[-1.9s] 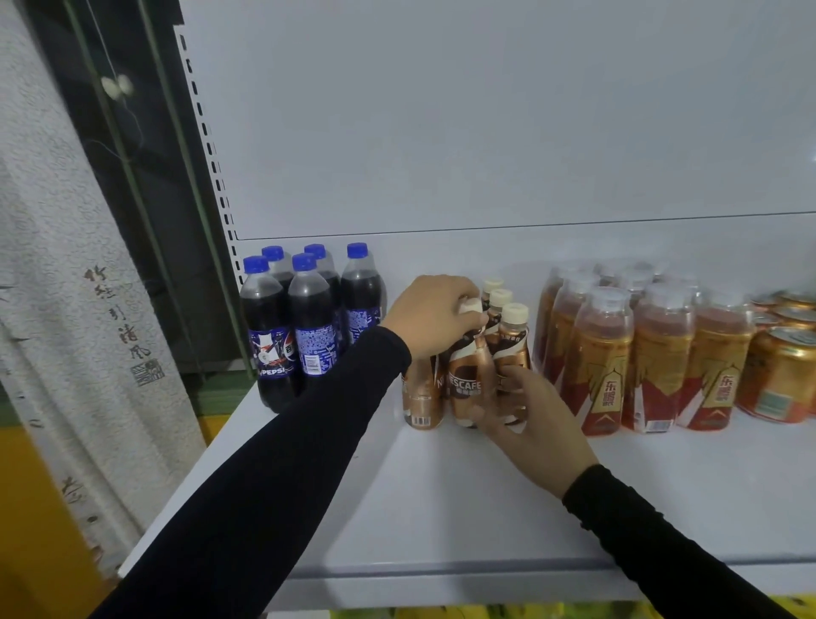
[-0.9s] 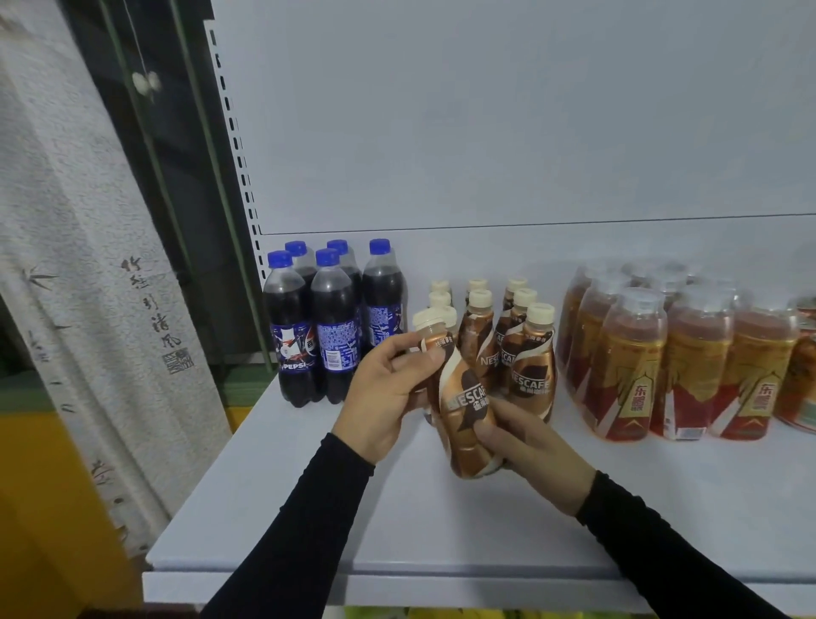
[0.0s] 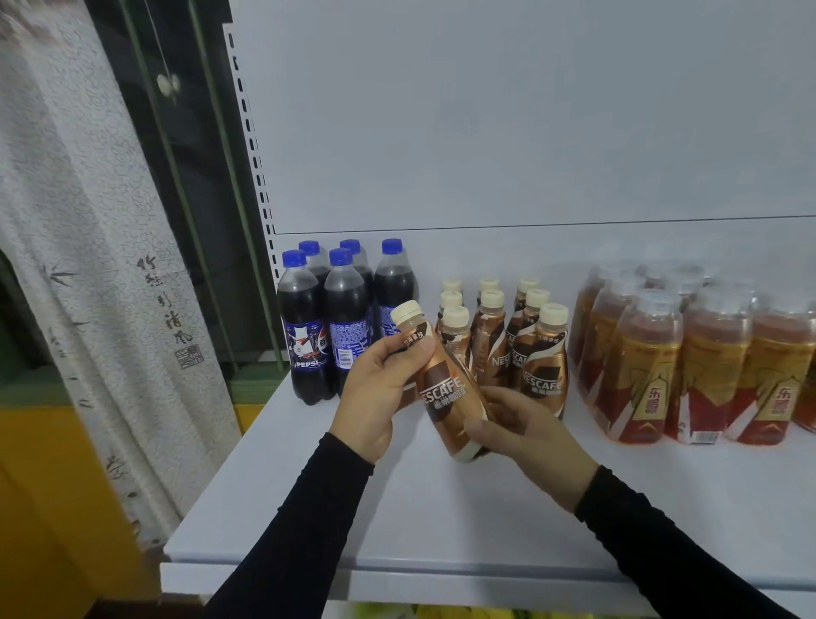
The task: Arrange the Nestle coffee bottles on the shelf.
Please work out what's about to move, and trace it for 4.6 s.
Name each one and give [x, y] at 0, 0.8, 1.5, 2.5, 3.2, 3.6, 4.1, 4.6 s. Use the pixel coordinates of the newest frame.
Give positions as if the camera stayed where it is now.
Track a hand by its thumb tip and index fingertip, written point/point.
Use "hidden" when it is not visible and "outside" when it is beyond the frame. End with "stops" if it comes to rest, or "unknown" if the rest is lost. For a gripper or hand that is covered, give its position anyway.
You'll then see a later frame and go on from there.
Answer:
Nescafe coffee bottle: [445, 389] [438, 389] [419, 382] [420, 372] [486, 387] [503, 391] [508, 381] [507, 373]
left hand: [429, 341]/[427, 337] [419, 336]/[427, 332] [408, 347]/[396, 329] [390, 345]/[411, 362] [489, 364]/[492, 328] [507, 372]/[517, 330] [529, 319]/[523, 306] [517, 316]/[507, 304]
right hand: [464, 414]/[465, 387] [471, 420]/[447, 414] [438, 400]/[431, 383] [406, 416]/[421, 342] [467, 432]/[488, 379] [482, 430]/[502, 378] [511, 435]/[508, 396] [528, 472]/[540, 430]

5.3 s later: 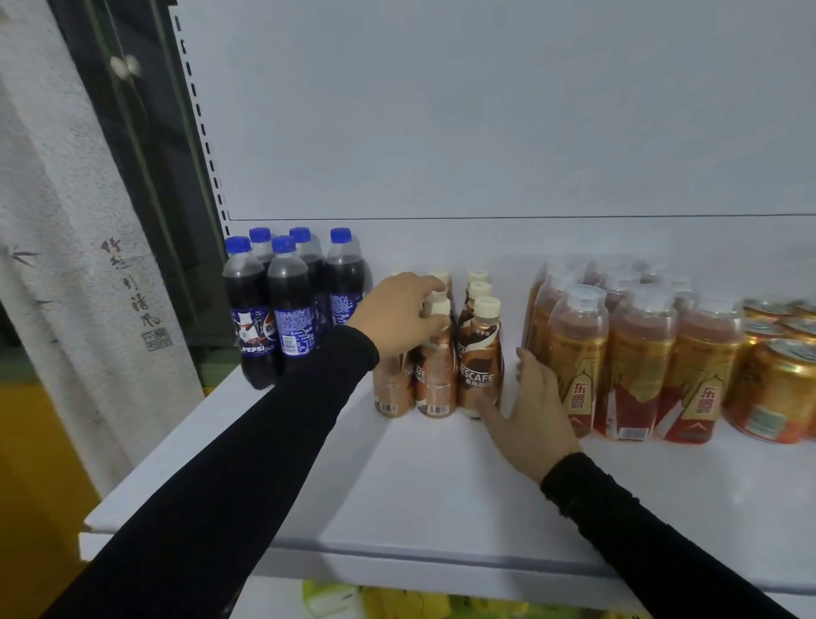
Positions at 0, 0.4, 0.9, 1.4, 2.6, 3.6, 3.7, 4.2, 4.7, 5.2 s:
Nescafe coffee bottle: [436, 365] [375, 332] stops
Nescafe coffee bottle: [479, 361] [483, 363] [431, 395] [408, 382] [416, 375] [408, 363] [405, 362] [370, 343] [352, 348] [348, 349]
left hand: [446, 316]/[442, 286] [430, 311]/[430, 296] [436, 347]/[446, 338] [402, 330]/[390, 324] [415, 319]/[410, 314] [406, 317]/[399, 310] [406, 315]/[399, 306] [359, 301]/[361, 304] [331, 316]/[351, 341] [332, 323]/[355, 349]
right hand: [475, 389]/[512, 348] [466, 387]/[483, 363] [412, 427]/[442, 378] [398, 435]/[427, 378] [435, 420]/[434, 379] [412, 409]/[417, 373] [409, 401]/[419, 366] [373, 412]/[398, 331] [335, 393]/[360, 318] [325, 396]/[348, 319]

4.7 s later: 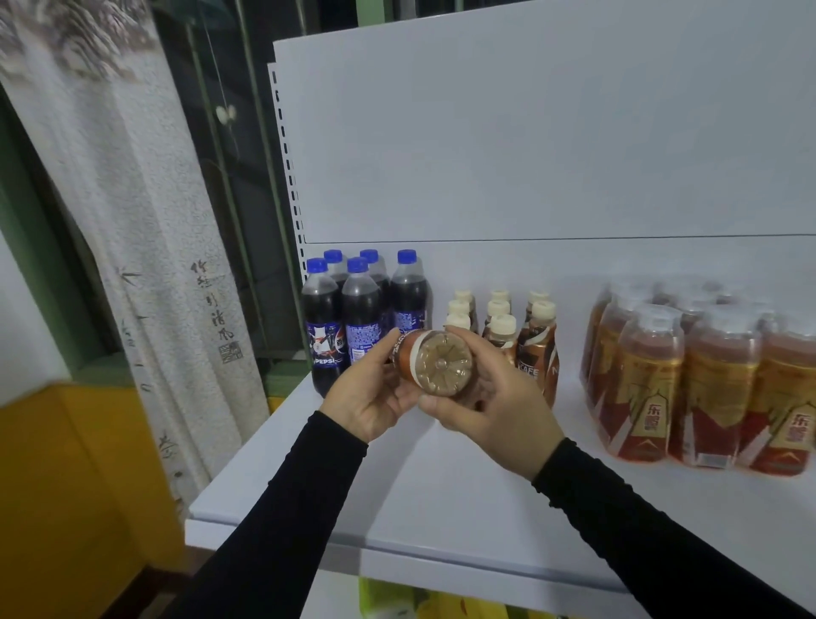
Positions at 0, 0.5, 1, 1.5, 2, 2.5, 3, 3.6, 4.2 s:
Nescafe coffee bottle: [433, 360] [428, 364] [447, 377] [506, 398] [525, 398] [585, 393] [573, 380] [566, 380] [529, 366]
left hand: [407, 331]/[425, 354] [408, 337]/[429, 362] [449, 340]/[445, 310] [509, 407]/[515, 357] [524, 395]/[533, 337] [575, 337]/[581, 312] [560, 332]/[556, 313] [565, 332]/[561, 310] [508, 290]/[503, 270]
right hand: [421, 401]/[444, 332] [417, 402]/[432, 333] [457, 400]/[448, 360] [496, 441]/[510, 379] [511, 446]/[522, 391] [560, 437]/[553, 409] [541, 497]/[552, 441] [539, 502]/[547, 448] [529, 450]/[530, 407]

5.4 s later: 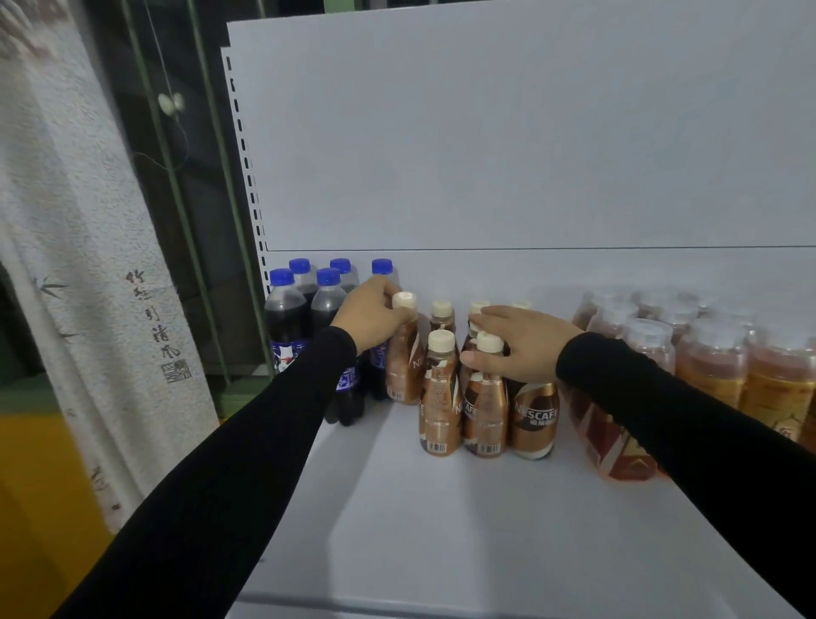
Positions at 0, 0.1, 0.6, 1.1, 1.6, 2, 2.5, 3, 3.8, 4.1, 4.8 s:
Nescafe coffee bottle: [404, 352] [395, 347] [395, 342] [442, 385] [457, 393] [464, 391] [457, 387] [459, 388] [442, 372] [432, 364] [424, 350]
left hand: [415, 311]/[404, 299] [406, 300]/[392, 289] [400, 264]/[378, 259] [439, 303]/[435, 297] [451, 335]/[435, 308] [446, 333]/[442, 315] [440, 328]/[435, 313] [441, 330]/[437, 316] [432, 324]/[425, 298] [414, 312]/[410, 306] [405, 329]/[424, 358]
right hand: [460, 354]/[470, 314] [461, 350]/[470, 312] [427, 344]/[439, 310] [443, 415]/[450, 369] [455, 428]/[450, 390] [487, 404]/[466, 393] [477, 397]/[452, 388] [486, 417]/[450, 405] [473, 407]/[448, 389] [448, 406]/[450, 352] [411, 393]/[426, 322]

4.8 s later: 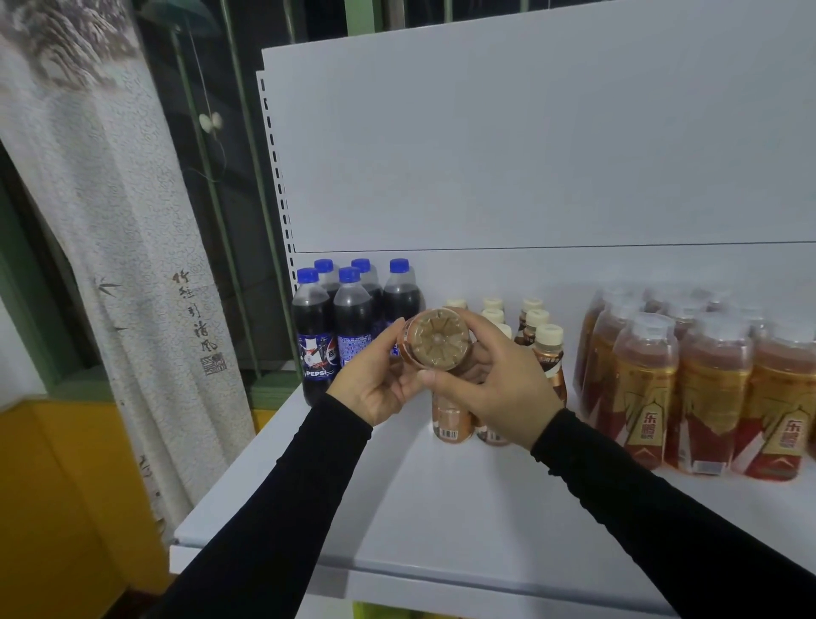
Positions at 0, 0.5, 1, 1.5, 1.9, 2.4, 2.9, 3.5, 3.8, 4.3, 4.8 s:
Nescafe coffee bottle: [435, 340] [421, 356] [456, 369] [452, 380] [435, 322] [430, 264] [451, 315] stops
Nescafe coffee bottle: [492, 316] [492, 316] [492, 316] [492, 316] [492, 316] [492, 316] [492, 316] [492, 316] [491, 318] [490, 303] [496, 245]
left hand: [418, 321]/[435, 348] [410, 311]/[420, 316] [460, 354]/[467, 311] [459, 347]/[467, 301] [440, 248]/[444, 231] [442, 210]/[435, 198] [463, 301]/[457, 290] [470, 312]/[467, 303] [495, 318]/[495, 299] [497, 259]/[494, 246] [469, 189]/[474, 191]
right hand: [419, 374]/[434, 312] [439, 371]/[440, 318] [442, 416]/[455, 353] [448, 428]/[454, 370] [464, 349]/[457, 322] [486, 317]/[491, 291] [489, 322]/[491, 306] [489, 321]/[492, 308] [496, 316]/[504, 299] [511, 309]/[523, 283] [481, 287]/[511, 244]

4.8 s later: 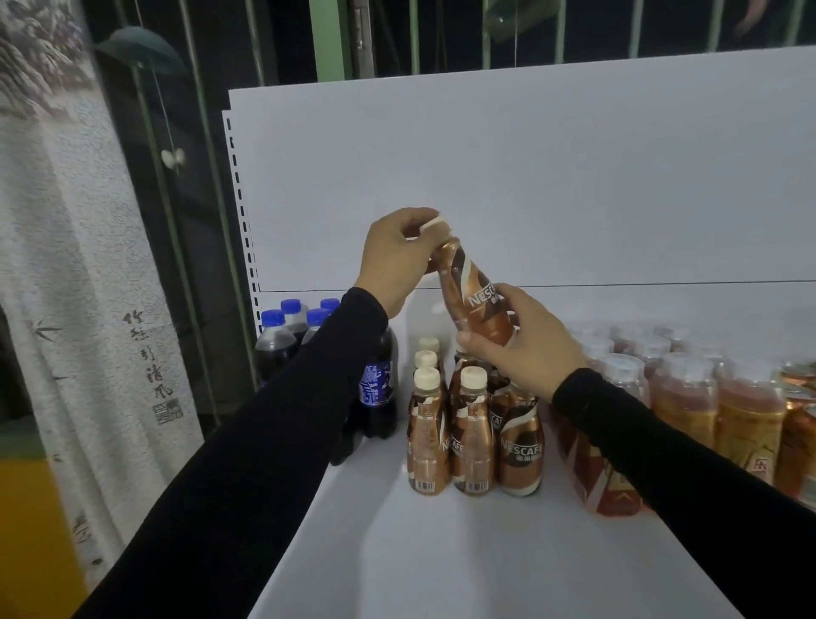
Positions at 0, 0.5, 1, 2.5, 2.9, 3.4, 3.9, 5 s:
Nescafe coffee bottle: [471, 292] [467, 340] [464, 389] [456, 416] [461, 417] [447, 422] [446, 406] [431, 369]
left hand: [441, 234]/[446, 236] [448, 273]/[447, 255] [464, 321]/[451, 298] [456, 351]/[440, 326] [453, 352]/[437, 326] [458, 355]/[439, 340] [432, 347]/[411, 316] [408, 335]/[428, 354]
right hand: [456, 332]/[483, 287] [477, 359]/[465, 346] [464, 427]/[463, 387] [462, 435]/[452, 418] [471, 435]/[451, 420] [465, 453]/[450, 425] [472, 413]/[456, 389] [402, 405]/[420, 328]

